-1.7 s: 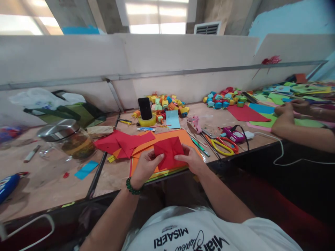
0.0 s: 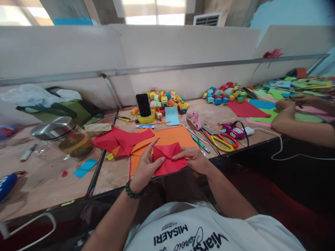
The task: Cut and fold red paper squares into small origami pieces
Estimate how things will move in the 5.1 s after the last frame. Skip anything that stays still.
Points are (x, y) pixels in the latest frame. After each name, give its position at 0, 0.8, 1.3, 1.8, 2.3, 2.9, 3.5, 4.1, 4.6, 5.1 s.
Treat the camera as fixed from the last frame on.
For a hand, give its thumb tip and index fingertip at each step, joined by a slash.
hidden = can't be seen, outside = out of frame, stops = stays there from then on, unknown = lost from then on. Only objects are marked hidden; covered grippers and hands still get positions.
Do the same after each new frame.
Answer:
folded red origami paper: (168, 158) (171, 153) (168, 149) (167, 149) (167, 152) (168, 152) (167, 153) (166, 152) (165, 149) (162, 151)
left hand: (169, 156)/(160, 139) (161, 159)/(164, 147) (165, 158)/(163, 158) (165, 154)/(159, 150) (165, 155)/(160, 154) (165, 154)/(161, 159) (162, 155)/(157, 158) (162, 154)/(155, 155) (158, 153)/(152, 152) (161, 156)/(159, 155)
right hand: (175, 162)/(170, 159) (178, 160)/(173, 155) (173, 154)/(171, 153) (171, 152)/(178, 139) (170, 154)/(173, 148) (171, 154)/(170, 150) (171, 158)/(171, 149) (169, 157)/(171, 148) (168, 154)/(170, 146) (163, 158)/(167, 148)

